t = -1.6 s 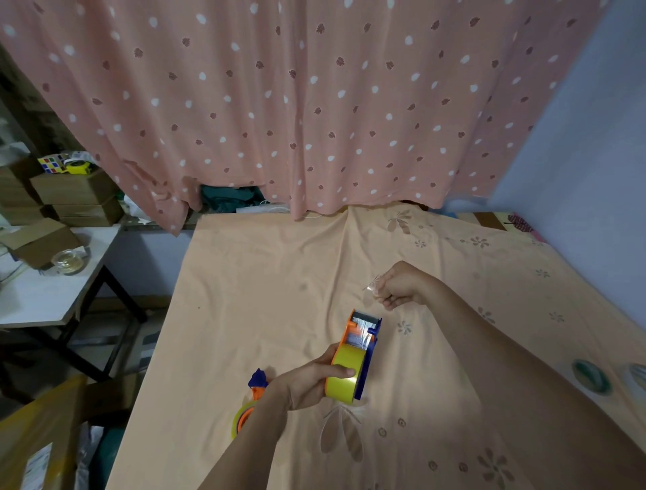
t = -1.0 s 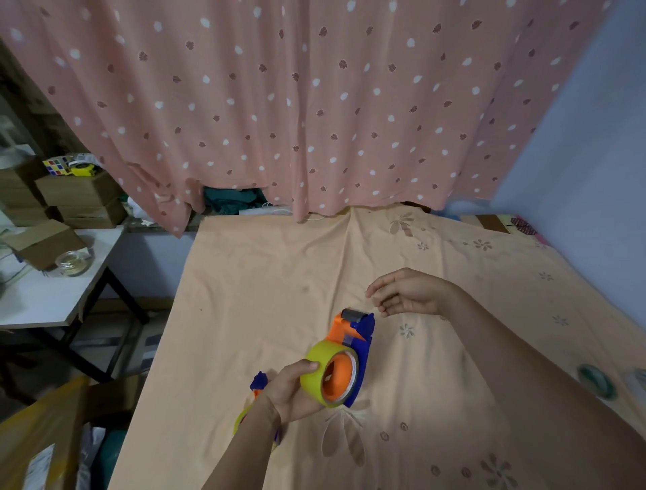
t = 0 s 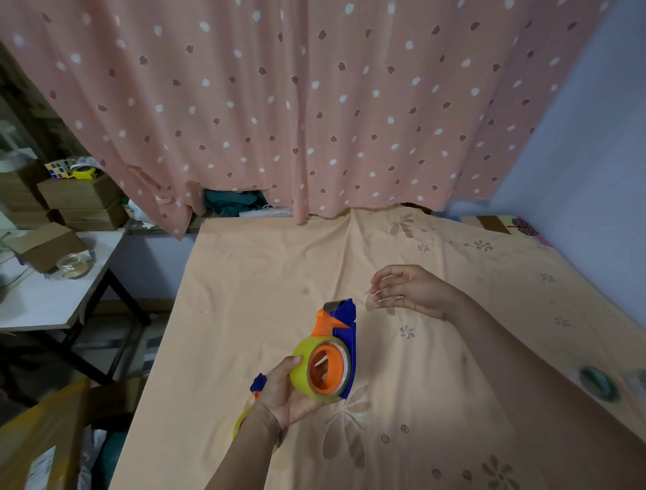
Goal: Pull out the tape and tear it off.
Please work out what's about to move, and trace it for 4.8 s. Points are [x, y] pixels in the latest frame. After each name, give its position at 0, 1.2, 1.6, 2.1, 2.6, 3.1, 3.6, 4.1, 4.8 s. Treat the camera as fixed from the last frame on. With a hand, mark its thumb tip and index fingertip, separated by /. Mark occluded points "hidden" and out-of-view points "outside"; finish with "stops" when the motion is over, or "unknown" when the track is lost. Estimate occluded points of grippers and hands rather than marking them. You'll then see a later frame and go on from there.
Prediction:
orange and blue tape dispenser with yellow roll: [328, 354] [325, 358] [323, 359] [324, 358] [321, 354] [317, 350] [308, 346] [310, 348] [315, 349]
small piece of clear tape: [372, 301] [376, 340] hidden hidden hidden hidden hidden hidden hidden
left hand: [318, 364]/[340, 355] [317, 365]/[336, 353] [317, 370]/[335, 357] [317, 365]/[334, 354] [317, 362]/[332, 349] [305, 355]/[329, 347] [295, 339]/[339, 341] [300, 339]/[344, 340] [296, 343]/[334, 345]
right hand: [381, 295]/[372, 288] [370, 341]/[383, 349] [396, 352]/[380, 350] [415, 382]/[413, 384] [395, 350]/[387, 356] [375, 314]/[372, 307] [334, 299]/[333, 290] [336, 287]/[339, 292] [350, 299]/[351, 302]

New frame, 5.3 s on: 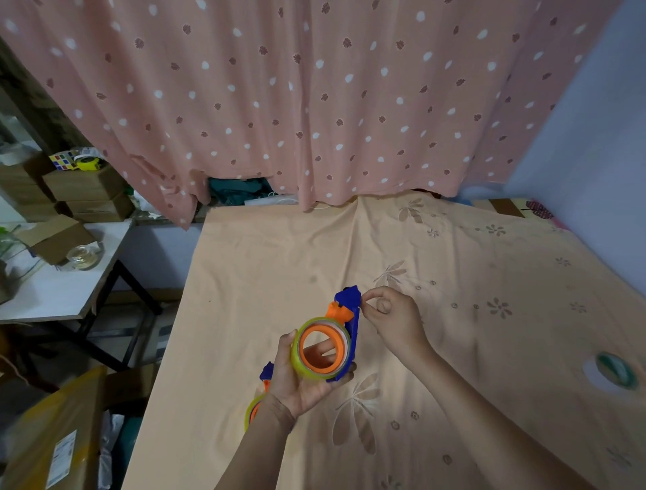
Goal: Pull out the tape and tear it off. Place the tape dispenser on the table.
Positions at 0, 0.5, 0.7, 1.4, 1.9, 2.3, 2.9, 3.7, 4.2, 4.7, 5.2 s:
orange and blue tape dispenser with yellow roll: [328, 338] [353, 380] [356, 399] [360, 402] [362, 407] [364, 403] [364, 410] [362, 420] [356, 422] stops
orange and blue tape dispenser with yellow roll: [258, 401] [258, 401] [258, 401] [258, 401] [258, 401] [258, 401] [258, 401] [264, 402] [271, 407] [277, 395] [301, 361]
left hand: [308, 328]/[348, 337] [348, 365]/[365, 373] [355, 385]/[367, 395] [370, 398]/[370, 401] [376, 400]/[358, 408] [376, 410]/[372, 408] [374, 411]/[361, 415] [281, 387]/[275, 385] [267, 426]/[257, 428] [267, 416]/[255, 416] [307, 382]/[290, 374]
right hand: [361, 303]/[362, 305] [372, 365]/[365, 361] [371, 386]/[367, 391] [363, 390]/[362, 386] [370, 382]/[377, 393] [376, 392]/[375, 392] [372, 404]/[372, 401] [361, 384]/[358, 385] [328, 385]/[322, 392] [341, 401]/[322, 394] [322, 354]/[325, 373]

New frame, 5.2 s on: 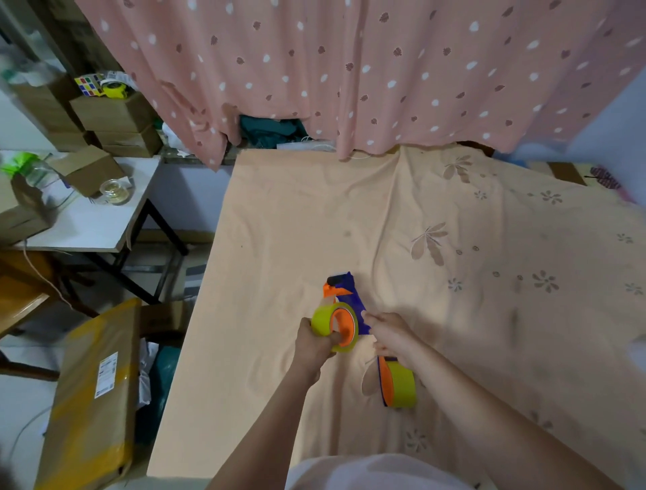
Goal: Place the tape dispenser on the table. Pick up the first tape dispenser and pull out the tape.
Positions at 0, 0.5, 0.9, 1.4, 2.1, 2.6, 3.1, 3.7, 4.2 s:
orange and blue tape dispenser with yellow roll: [339, 314] [335, 302] [348, 295] [360, 300] [360, 308] [364, 311] [370, 312] [374, 309] [379, 312]
left hand: [346, 335]/[327, 326] [343, 319]/[322, 320] [363, 317]/[338, 311] [366, 297]/[350, 288] [377, 318]/[360, 295] [382, 327]/[362, 295] [385, 319]/[367, 299] [390, 341]/[373, 295] [391, 347]/[376, 296]
right hand: [363, 310]/[363, 328] [384, 334]/[370, 329] [358, 315]/[361, 303] [370, 316]/[366, 309] [370, 284]/[369, 281] [366, 300]/[367, 301] [386, 290]/[378, 294] [413, 264]/[405, 269] [398, 256]/[393, 262]

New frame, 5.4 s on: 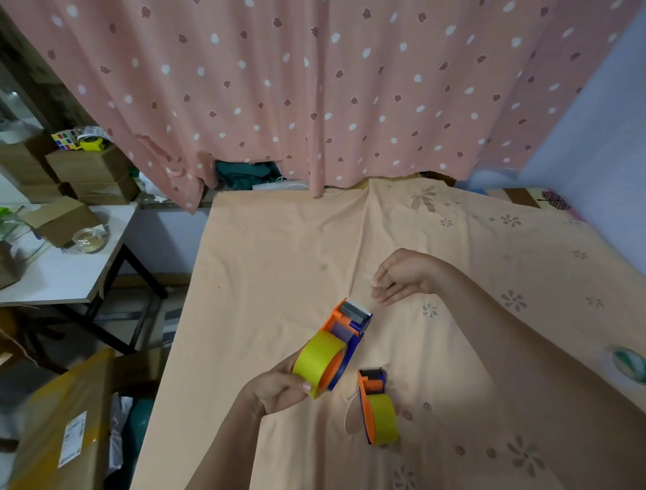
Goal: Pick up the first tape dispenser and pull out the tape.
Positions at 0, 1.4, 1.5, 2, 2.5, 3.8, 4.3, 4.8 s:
orange and blue tape dispenser with yellow roll: [331, 350] [289, 331] [291, 331] [293, 329] [298, 333] [307, 332] [314, 370] [326, 413]
left hand: [322, 390]/[340, 357] [276, 334]/[313, 323] [278, 335]/[316, 324] [279, 331]/[317, 321] [282, 334]/[320, 324] [295, 339]/[319, 330] [320, 375]/[328, 375] [334, 412]/[341, 415]
right hand: [373, 286]/[374, 286] [332, 296]/[318, 275] [329, 292]/[317, 277] [331, 276]/[325, 277] [332, 285]/[330, 279] [336, 314]/[332, 309] [326, 368]/[319, 361] [338, 372]/[327, 392]

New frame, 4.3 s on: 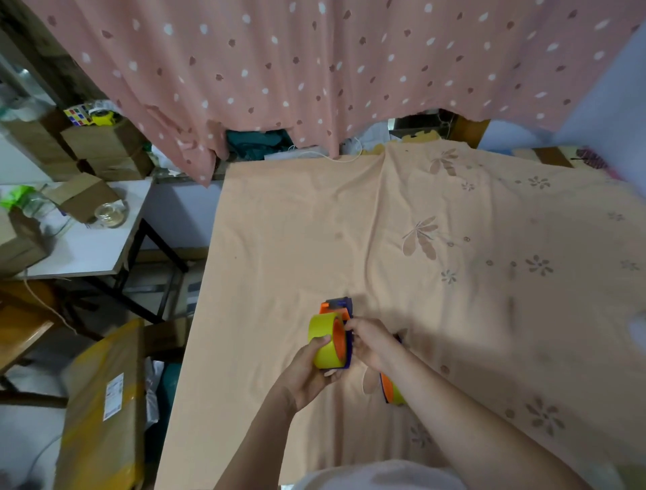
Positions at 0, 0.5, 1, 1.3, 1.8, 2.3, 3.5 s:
orange and blue tape dispenser with yellow roll: [331, 334] [344, 375] [347, 365] [349, 364] [349, 367] stops
left hand: [337, 338]/[345, 339] [352, 373]/[359, 377] [355, 351]/[353, 361] [355, 346]/[348, 362] [354, 353]/[344, 360] [348, 356]/[340, 365] [356, 363]/[351, 352]
right hand: [343, 333]/[337, 326] [356, 337]/[344, 356] [358, 331]/[342, 350] [360, 332]/[344, 349] [355, 335]/[342, 351] [359, 336]/[353, 344] [361, 349]/[368, 348]

